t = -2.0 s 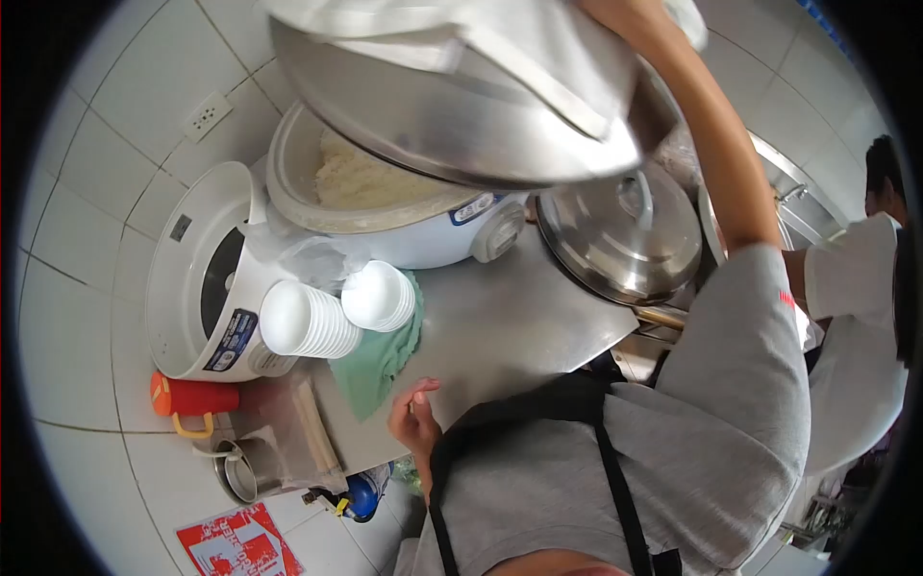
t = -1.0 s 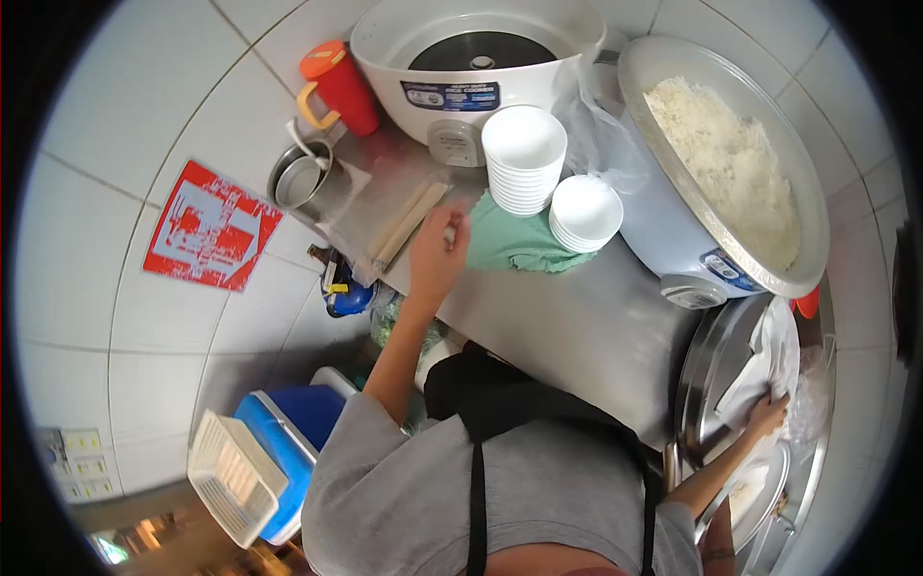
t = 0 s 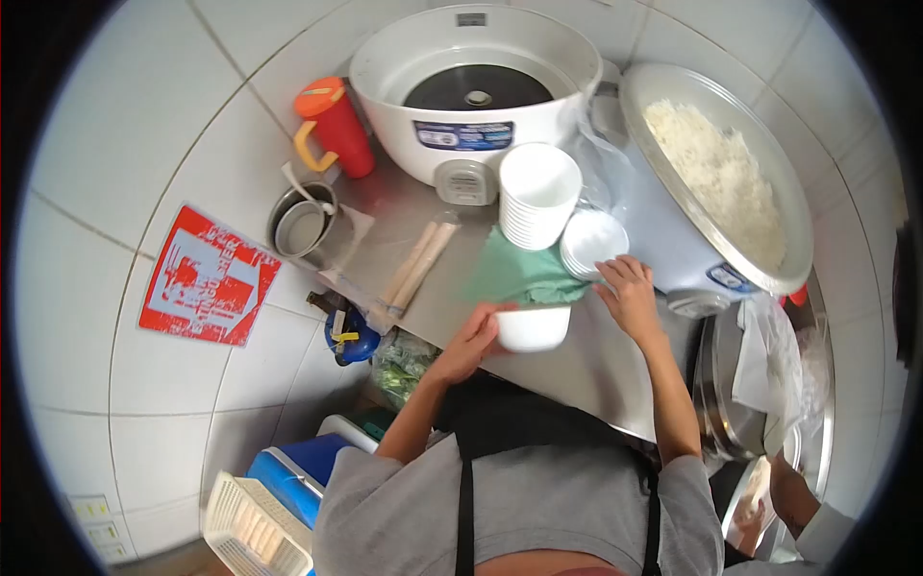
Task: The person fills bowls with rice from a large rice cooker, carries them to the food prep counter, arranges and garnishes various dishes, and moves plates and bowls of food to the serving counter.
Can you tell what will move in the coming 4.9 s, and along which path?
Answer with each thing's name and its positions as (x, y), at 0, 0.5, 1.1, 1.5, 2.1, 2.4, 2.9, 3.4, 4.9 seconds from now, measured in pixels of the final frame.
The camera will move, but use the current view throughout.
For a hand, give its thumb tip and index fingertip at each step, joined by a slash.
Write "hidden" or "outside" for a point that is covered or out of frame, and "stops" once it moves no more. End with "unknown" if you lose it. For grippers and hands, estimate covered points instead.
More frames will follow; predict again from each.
small white bowl: (532, 327) (526, 391) (389, 348) (395, 355) (517, 169) (663, 81) (662, 85) (719, 137) (677, 110)
small white bowl: (541, 177) (543, 175) (606, 310) (617, 310) stops
white plastic rice paddle: (303, 189) (303, 189) (303, 189) (292, 178) (743, 86) (737, 138) (689, 119) (776, 189) (733, 202)
left hand: (497, 320)/(507, 316) (479, 356)/(522, 354) (331, 347)/(380, 321) (335, 354)/(387, 325) (437, 166)/(492, 125) (689, 69)/(653, 55) (702, 93)/(648, 53) (761, 157)/(701, 86) (721, 111)/(656, 74)
right hand: (599, 288)/(603, 264) (557, 170)/(559, 169) (567, 329)/(581, 306) (302, 213)/(310, 206) (771, 105)/(768, 102) (755, 152)/(755, 146) (699, 125)/(706, 125) (779, 186)/(789, 184) (730, 209)/(742, 216)

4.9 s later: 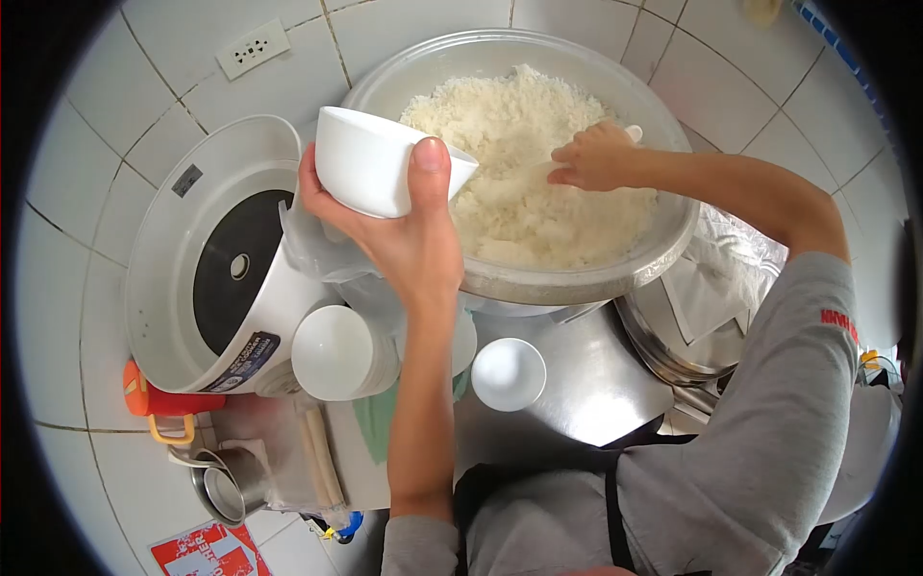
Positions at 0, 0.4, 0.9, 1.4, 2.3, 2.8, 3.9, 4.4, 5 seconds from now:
small white bowl: (387, 163) (363, 141) (365, 142) (369, 141) (410, 141) (484, 98) (394, 103) (396, 101) (513, 98)
white plastic rice paddle: (555, 168) (455, 81) (468, 137) (506, 189) (559, 175) (560, 8) (459, 168) (546, 214) (548, 37)
left hand: (430, 137)/(314, 156) (381, 106)/(300, 129) (391, 110)/(298, 138) (407, 114)/(302, 135) (415, 102)/(365, 110) (409, 60)/(476, 58) (314, 83)/(371, 63) (320, 81)/(373, 65) (466, 45)/(490, 70)
right hand: (556, 180)/(577, 171) (460, 79)/(469, 69) (476, 133)/(490, 127) (520, 183)/(529, 172) (591, 168)/(590, 177) (615, 20)/(569, 0) (477, 162)/(465, 154) (574, 213)/(550, 217) (584, 48)/(568, 28)

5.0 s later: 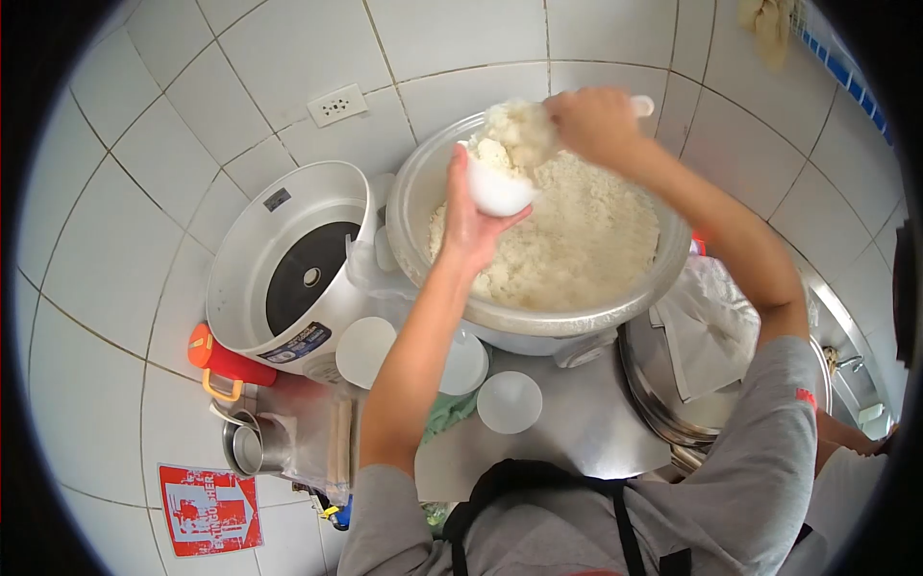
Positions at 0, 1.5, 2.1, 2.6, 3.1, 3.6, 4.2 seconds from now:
small white bowl: (499, 179) (484, 158) (477, 166) (450, 156) (430, 179) (461, 186) (486, 168)
white plastic rice paddle: (534, 125) (511, 82) (491, 138) (545, 134) (543, 259) (533, 115) (516, 136)
left hand: (454, 146)/(492, 154) (420, 139)/(471, 129) (414, 146)/(472, 137) (399, 151)/(420, 146) (371, 172)/(423, 153) (394, 170)/(454, 156) (428, 150)/(473, 136)
right hand: (566, 130)/(556, 113) (562, 92)/(547, 79) (544, 140)/(517, 128) (581, 138)/(563, 123) (564, 251)/(552, 247) (569, 117)/(566, 113) (575, 139)/(557, 126)

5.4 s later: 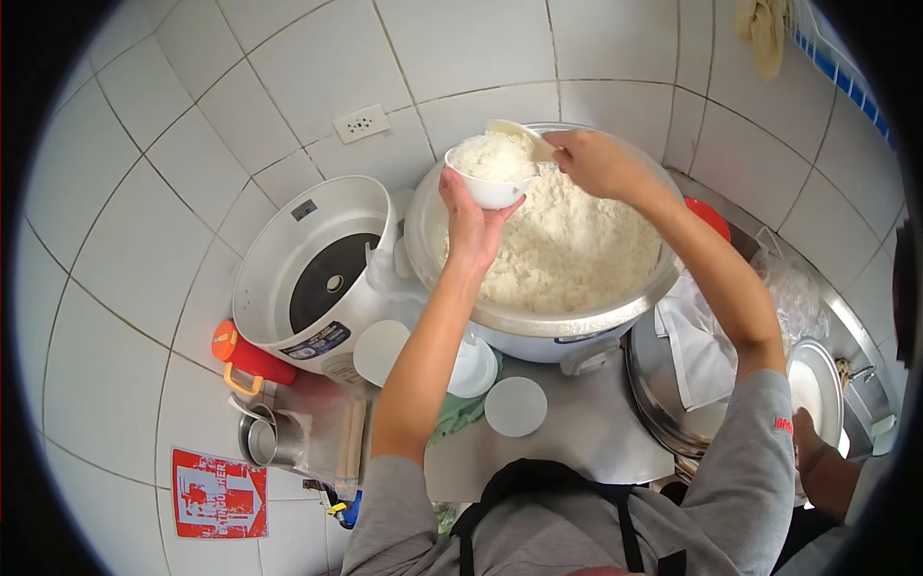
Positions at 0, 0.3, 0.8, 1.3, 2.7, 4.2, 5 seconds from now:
small white bowl: (492, 173) (488, 178) (482, 168) (492, 184) (401, 440) (446, 450) (446, 450)
small white bowl: (515, 406) (515, 406) (515, 406) (515, 406) (515, 406) (461, 232) (463, 236)
white plastic rice paddle: (526, 140) (506, 141) (493, 138) (503, 139) (450, 400) (569, 158) (617, 224)
left hand: (442, 171)/(459, 160) (434, 165)/(474, 149) (437, 169)/(454, 160) (427, 170)/(479, 162) (343, 440)/(382, 411) (435, 234)/(416, 213) (468, 239)/(408, 221)
right hand: (566, 153)/(547, 143) (563, 147)/(536, 127) (546, 172)/(521, 147) (563, 153)/(533, 133) (468, 433)/(462, 423) (596, 159)/(581, 156) (640, 223)/(624, 216)

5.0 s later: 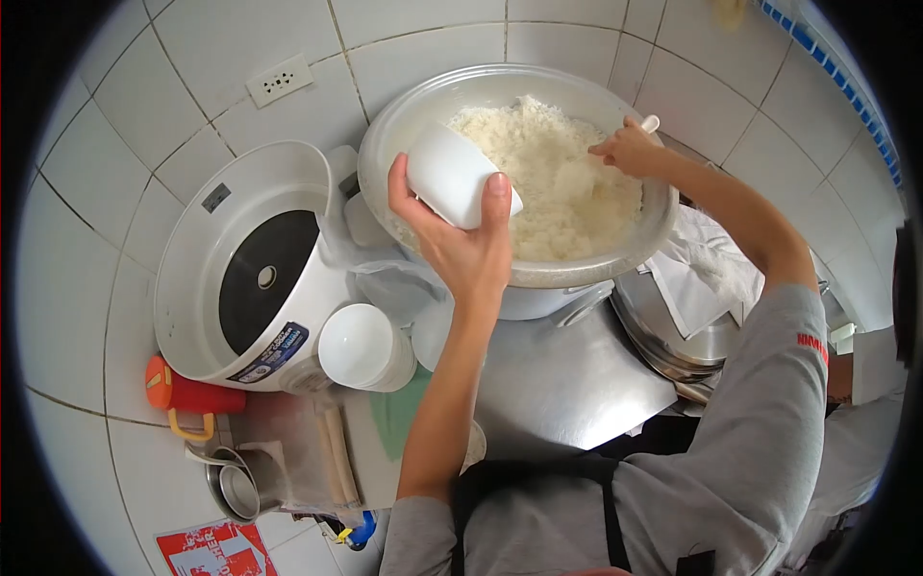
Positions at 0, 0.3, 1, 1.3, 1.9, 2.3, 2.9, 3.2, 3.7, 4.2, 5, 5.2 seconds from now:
small white bowl: (460, 179) (463, 177) (460, 170) (477, 137) (401, 145) (406, 143) (413, 141) (441, 153) (492, 129) (484, 134) (443, 141) (444, 140)
white plastic rice paddle: (588, 163) (597, 191) (548, 203) (524, 78) (489, 136) (473, 184) (549, 233) (564, 168) (561, 50) (583, 49) (541, 146) (533, 193)
left hand: (506, 172)/(398, 159) (506, 176)/(405, 154) (463, 130)/(440, 140) (439, 103)/(482, 107) (350, 141)/(370, 125) (355, 136)/(375, 123) (369, 127)/(384, 123) (400, 119)/(433, 125) (450, 95)/(499, 103) (439, 104)/(500, 104) (385, 122)/(426, 110) (389, 120)/(429, 112)
right hand: (614, 160)/(594, 154) (611, 195)/(592, 188) (577, 206)/(559, 201) (564, 61)/(533, 55) (512, 117)/(492, 114) (497, 178)/(481, 172) (570, 229)/(558, 232) (597, 169)/(599, 171) (605, 62)/(579, 39) (627, 40)/(602, 26) (553, 143)/(542, 135) (552, 195)/(539, 182)

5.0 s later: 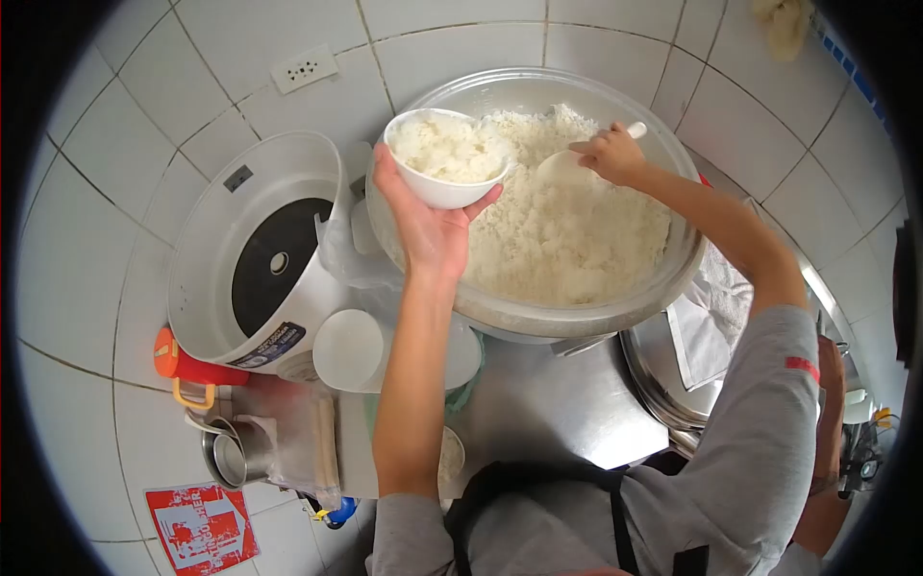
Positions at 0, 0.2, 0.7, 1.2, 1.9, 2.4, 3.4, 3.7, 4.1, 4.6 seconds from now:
small white bowl: (448, 160) (447, 159) (444, 159) (504, 165) (457, 148) (448, 157) (454, 154) (449, 156) (447, 157) (434, 162)
white plastic rice paddle: (568, 163) (551, 214) (578, 272) (554, 92) (622, 130) (661, 185) (575, 228) (572, 230) (580, 157) (527, 188)
left hand: (373, 147)/(430, 126) (375, 145)/(433, 128) (377, 149)/(428, 132) (448, 128)/(493, 136) (385, 135)/(441, 117) (373, 152)/(424, 125) (377, 148)/(426, 124) (374, 150)/(420, 126) (374, 150)/(414, 126) (358, 170)/(407, 132)
right hand: (582, 161)/(571, 150) (571, 219)/(560, 203) (597, 271)/(573, 268) (585, 96)/(583, 87) (636, 121)/(635, 123) (682, 192)/(674, 179) (611, 237)/(606, 230) (606, 218)/(605, 208) (601, 154)/(596, 150) (550, 190)/(545, 183)

